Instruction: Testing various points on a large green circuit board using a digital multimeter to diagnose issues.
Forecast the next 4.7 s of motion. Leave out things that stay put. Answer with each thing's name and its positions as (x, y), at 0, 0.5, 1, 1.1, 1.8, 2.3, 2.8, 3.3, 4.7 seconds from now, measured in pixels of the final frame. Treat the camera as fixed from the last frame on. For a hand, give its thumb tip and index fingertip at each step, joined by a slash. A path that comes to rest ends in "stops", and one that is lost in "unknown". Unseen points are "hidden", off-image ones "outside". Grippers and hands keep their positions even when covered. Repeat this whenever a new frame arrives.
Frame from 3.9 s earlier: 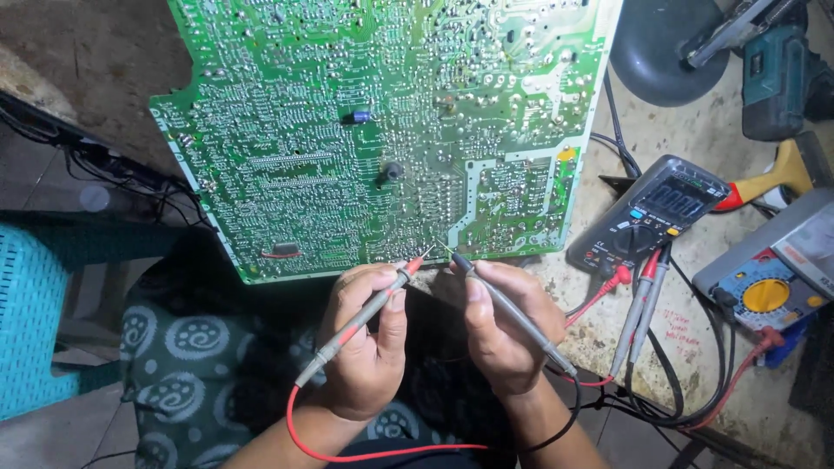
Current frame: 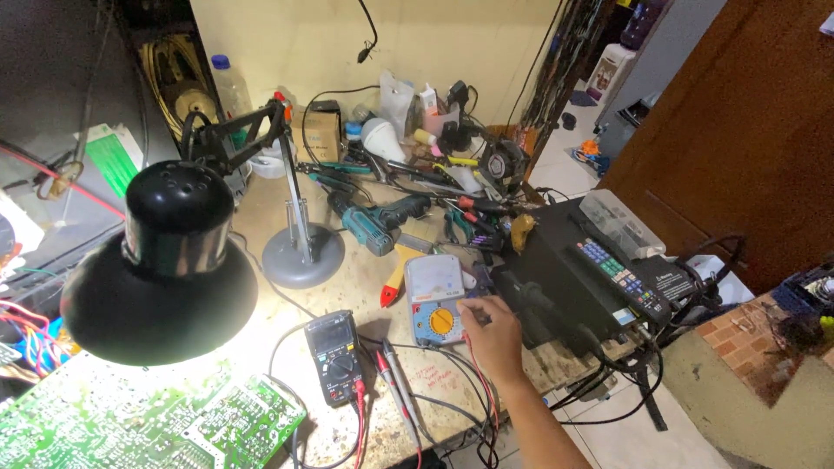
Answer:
right hand: (464, 308)/(459, 309) (456, 339)/(454, 336) outside outside outside outside outside outside outside

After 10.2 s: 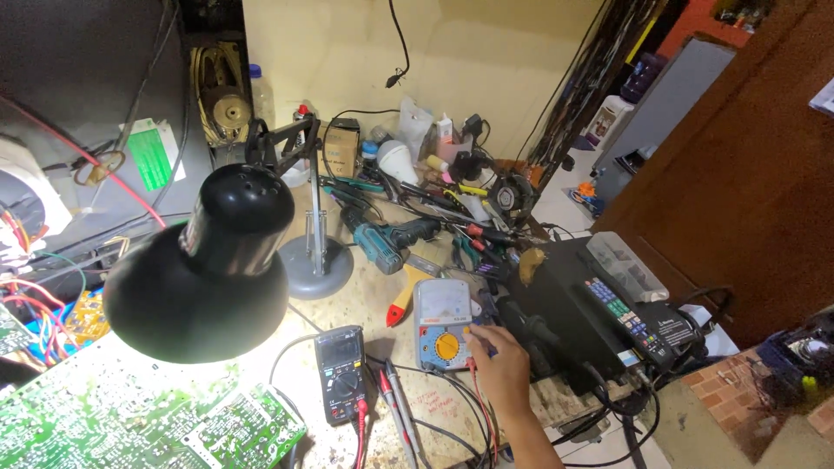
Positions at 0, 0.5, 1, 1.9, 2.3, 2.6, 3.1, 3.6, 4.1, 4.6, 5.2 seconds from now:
right hand: (470, 337)/(469, 331) (469, 335)/(468, 334) outside outside outside outside outside outside outside outside outside

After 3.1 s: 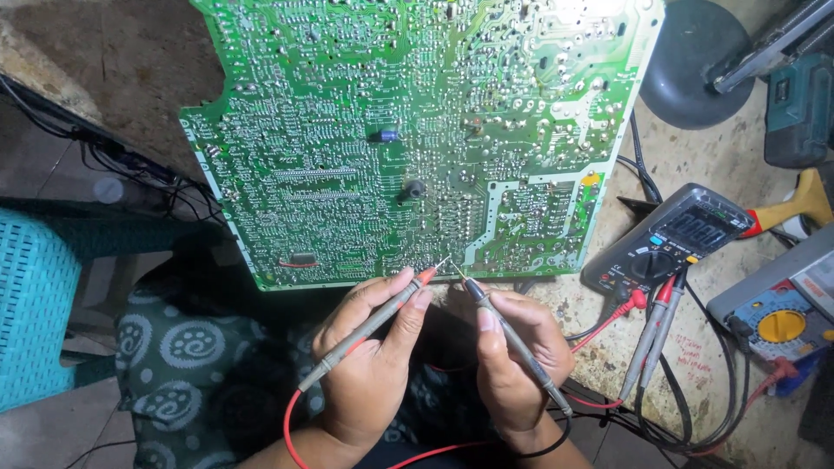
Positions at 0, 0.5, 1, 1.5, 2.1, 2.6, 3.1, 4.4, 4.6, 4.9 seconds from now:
red and grey multimeter probe: (366, 330) (367, 326) (374, 304) (372, 301) (361, 324) (371, 334) (369, 330) (356, 338) (347, 338) (350, 330)
left hand: (424, 296)/(413, 277) (425, 291)/(413, 275) (412, 285)/(401, 274) (417, 281)/(399, 267) (417, 292)/(407, 279) (429, 300)/(421, 285) (427, 297)/(418, 282) (413, 303)/(403, 288) (399, 305)/(396, 287) (399, 299)/(389, 284)

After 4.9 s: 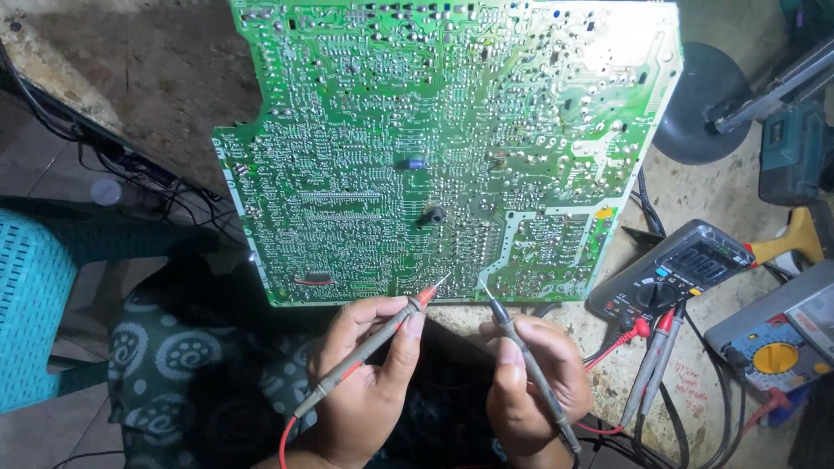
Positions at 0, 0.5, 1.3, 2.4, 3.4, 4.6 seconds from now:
red and grey multimeter probe: (365, 350) (371, 339) (366, 334) (379, 298) (382, 290) (386, 296)
black and grey multimeter probe: (533, 373) (523, 357) (522, 361) (501, 360) (504, 361) (517, 361)
left hand: (413, 320)/(403, 305) (418, 309)/(406, 296) (421, 298)/(408, 292) (439, 282)/(434, 271) (451, 278)/(444, 265) (444, 284)/(434, 278)
right hand: (509, 344)/(518, 327) (502, 329)/(510, 311) (500, 330)/(508, 316) (476, 328)/(487, 313) (477, 328)/(491, 314) (495, 332)/(503, 317)

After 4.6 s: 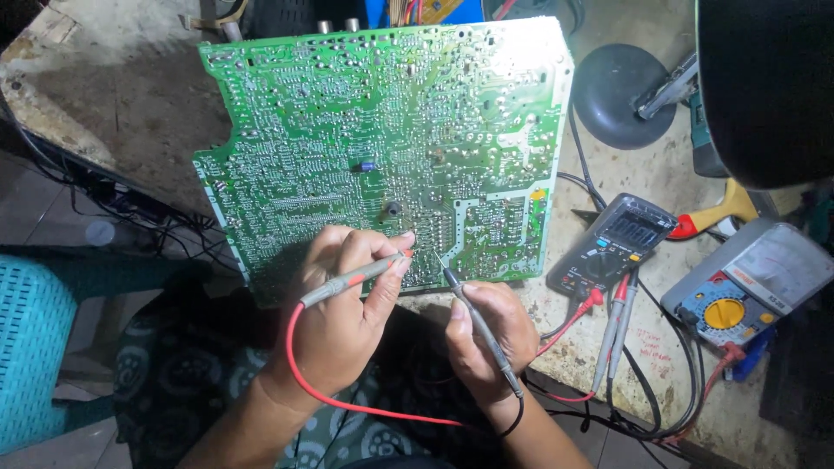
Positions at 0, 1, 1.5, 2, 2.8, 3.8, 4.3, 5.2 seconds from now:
red and grey multimeter probe: (354, 278) (347, 277) (352, 277) (346, 277) (346, 278) (338, 272) (339, 269) (356, 261)
right hand: (461, 307)/(466, 292) (460, 302)/(467, 290) (459, 304)/(465, 290) (459, 303)/(465, 292) (461, 304)/(467, 289) (455, 302)/(462, 286) (456, 303)/(464, 287) (440, 301)/(449, 282)

